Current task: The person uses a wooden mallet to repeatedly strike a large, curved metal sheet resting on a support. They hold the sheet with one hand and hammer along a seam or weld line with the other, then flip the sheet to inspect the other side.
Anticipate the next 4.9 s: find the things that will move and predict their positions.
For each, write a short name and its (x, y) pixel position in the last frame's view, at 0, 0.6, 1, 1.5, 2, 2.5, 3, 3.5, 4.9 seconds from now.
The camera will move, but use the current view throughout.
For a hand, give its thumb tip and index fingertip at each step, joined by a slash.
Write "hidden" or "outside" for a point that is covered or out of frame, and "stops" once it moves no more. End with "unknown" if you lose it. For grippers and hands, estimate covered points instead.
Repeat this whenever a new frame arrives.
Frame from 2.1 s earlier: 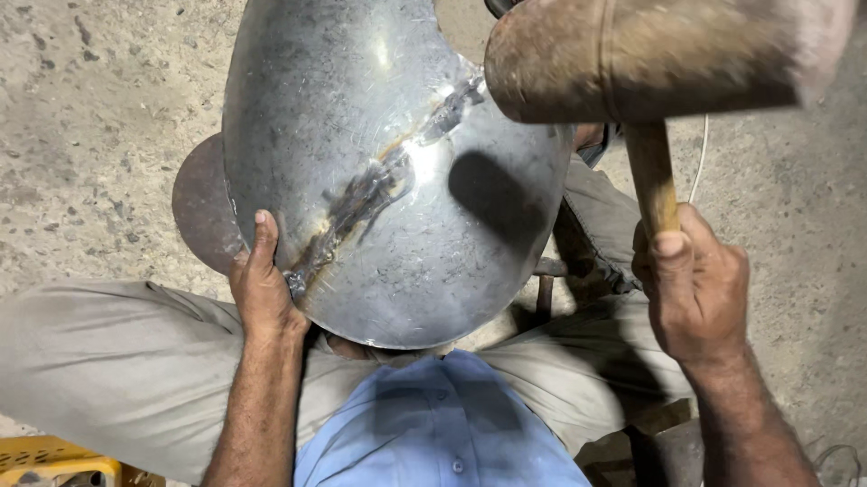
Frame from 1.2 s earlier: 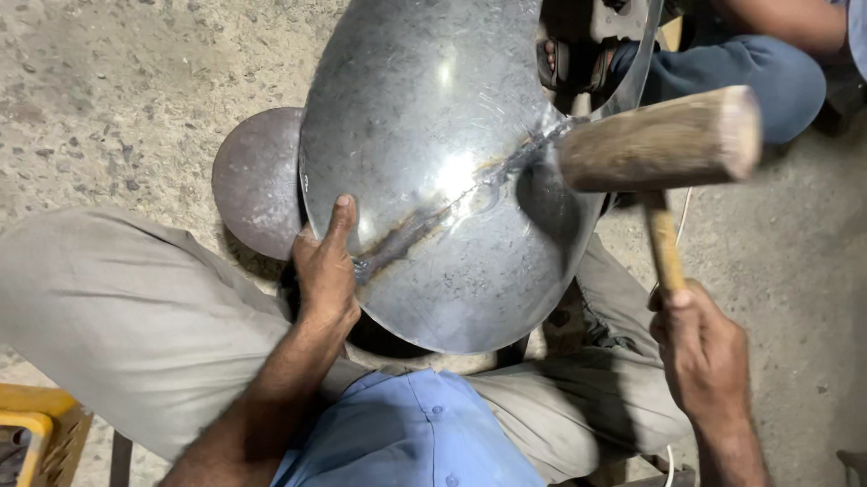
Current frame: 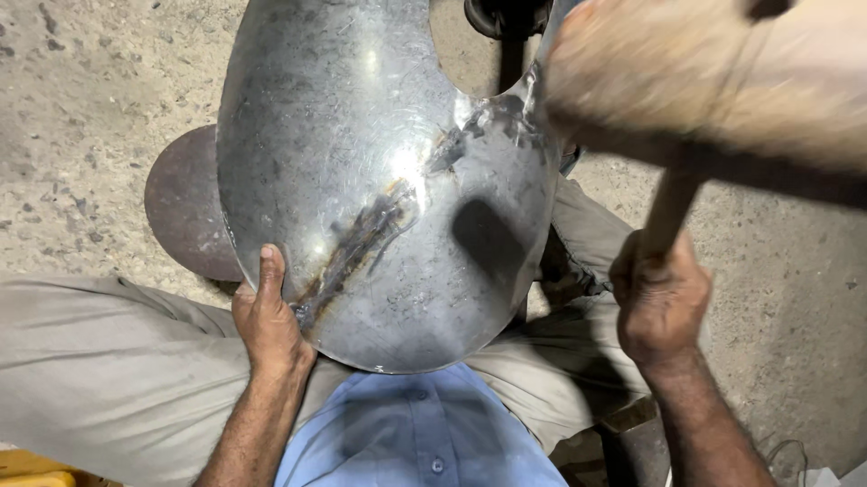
wooden mallet: (698, 129) (682, 90) (713, 86) (529, 128) (600, 115) (523, 180) (592, 177) (517, 191) (492, 195)
large curved metal sheet with weld seam: (390, 169) (386, 165) (389, 166) (383, 174) (382, 173) (383, 170) (375, 177) (369, 173) (359, 188)
left hand: (268, 251)/(279, 242) (254, 242)/(267, 235) (249, 248)/(263, 239) (240, 245)/(253, 236) (228, 236)/(242, 226) (227, 243)/(248, 236) (229, 242)/(244, 235) (217, 248)/(240, 239) (251, 251)/(266, 241)
right hand: (667, 255)/(630, 251) (665, 247)/(630, 260) (684, 242)/(645, 254) (598, 233)/(610, 253) (636, 235)/(624, 262) (594, 280)/(612, 301) (613, 287)/(605, 304) (574, 289)/(588, 306) (552, 277)/(574, 294)

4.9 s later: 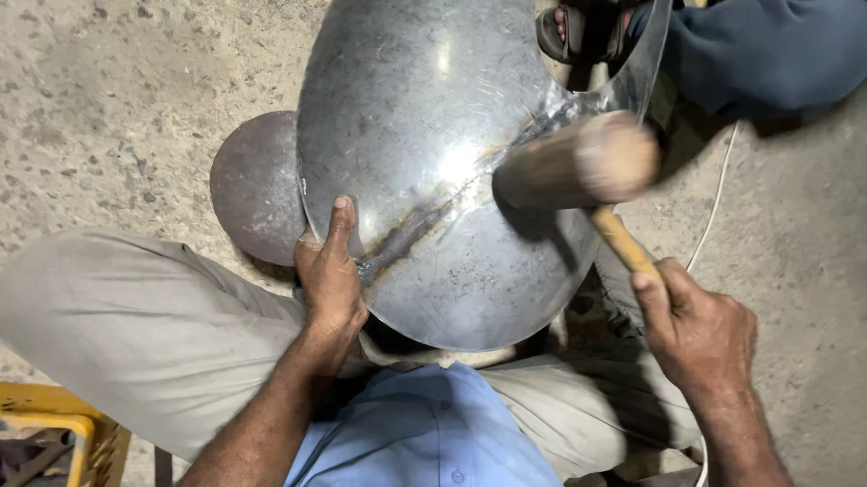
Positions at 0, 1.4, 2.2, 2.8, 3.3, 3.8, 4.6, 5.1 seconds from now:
wooden mallet: (588, 187) (591, 134) (723, 275) (707, 267) (718, 268) (747, 336) hidden hidden
large curved metal sheet with weld seam: (458, 156) (457, 153) (515, 137) (515, 137) (515, 137) (515, 137) (690, 90) (791, 34)
left hand: (341, 201)/(348, 197) (312, 212)/(303, 198) (549, 299)/(550, 194) (519, 276)/(515, 166) (492, 346)/(485, 227) (434, 329)/(462, 294) (629, 405)/(725, 393) unknown
right hand: (645, 279)/(661, 304) (626, 250)/(625, 254) (721, 321)/(722, 328) (714, 322)/(718, 324) (716, 327)/(722, 325) (726, 314)/(738, 302) (483, 343)/(480, 323) (537, 332)/(533, 306)

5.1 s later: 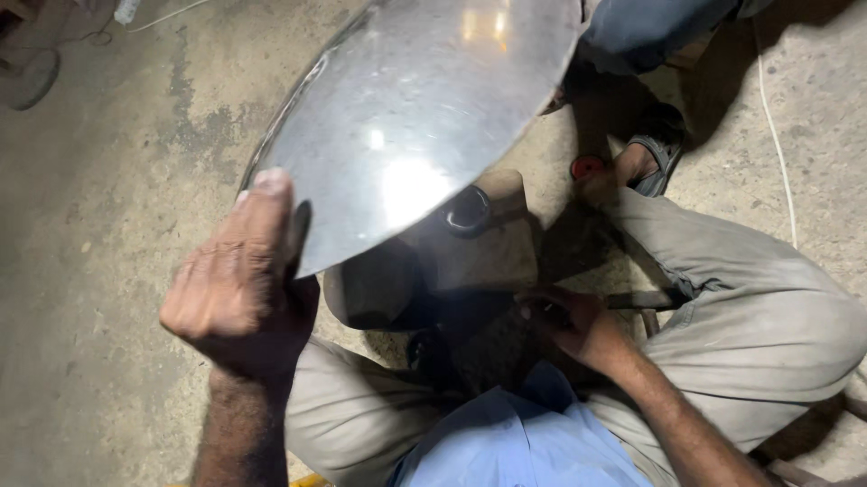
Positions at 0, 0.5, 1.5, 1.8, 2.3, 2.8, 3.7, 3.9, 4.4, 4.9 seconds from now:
large curved metal sheet with weld seam: (413, 95) (249, 106) (367, 239) (364, 244) (373, 245) (369, 248) (372, 245) (372, 247) (372, 253) (382, 237)
left hand: (289, 207)/(273, 177) (79, 211)/(62, 194) (276, 357)/(278, 352) (291, 352)/(285, 344) (364, 285)/(323, 267) (402, 335)/(375, 290) (391, 268)/(357, 228) (395, 329)/(363, 281) (370, 351)/(334, 309) (427, 284)/(391, 243)
right hand: (527, 319)/(523, 302) (457, 315)/(452, 300) (437, 310)/(445, 321) (445, 306)/(451, 318) (446, 314)/(459, 342) (443, 318)/(450, 346) (438, 331)/(445, 362) (440, 332)/(444, 361) (438, 338)/(439, 355) (445, 328)/(450, 349)

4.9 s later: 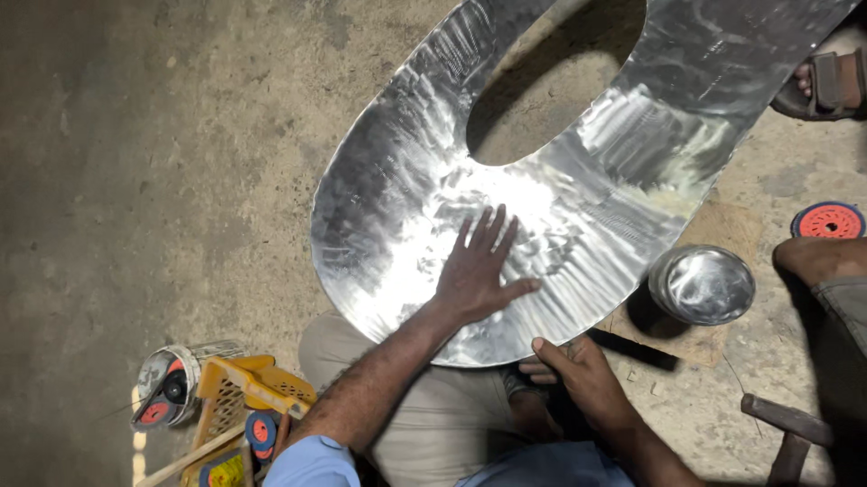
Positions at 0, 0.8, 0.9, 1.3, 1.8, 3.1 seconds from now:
large curved metal sheet with weld seam: (508, 210) (510, 218) (513, 217) (517, 220) (511, 222) (505, 230)
left hand: (536, 285)/(512, 219) (509, 328)/(468, 267) (518, 357)/(478, 290) (476, 309)/(427, 251) (501, 366)/(454, 297) (494, 383)/(448, 313)
right hand: (536, 342)/(528, 358) (551, 343)/(547, 341) (553, 344)/(547, 345) (555, 349)/(547, 362) (553, 352)/(543, 363) (569, 358)/(568, 387)

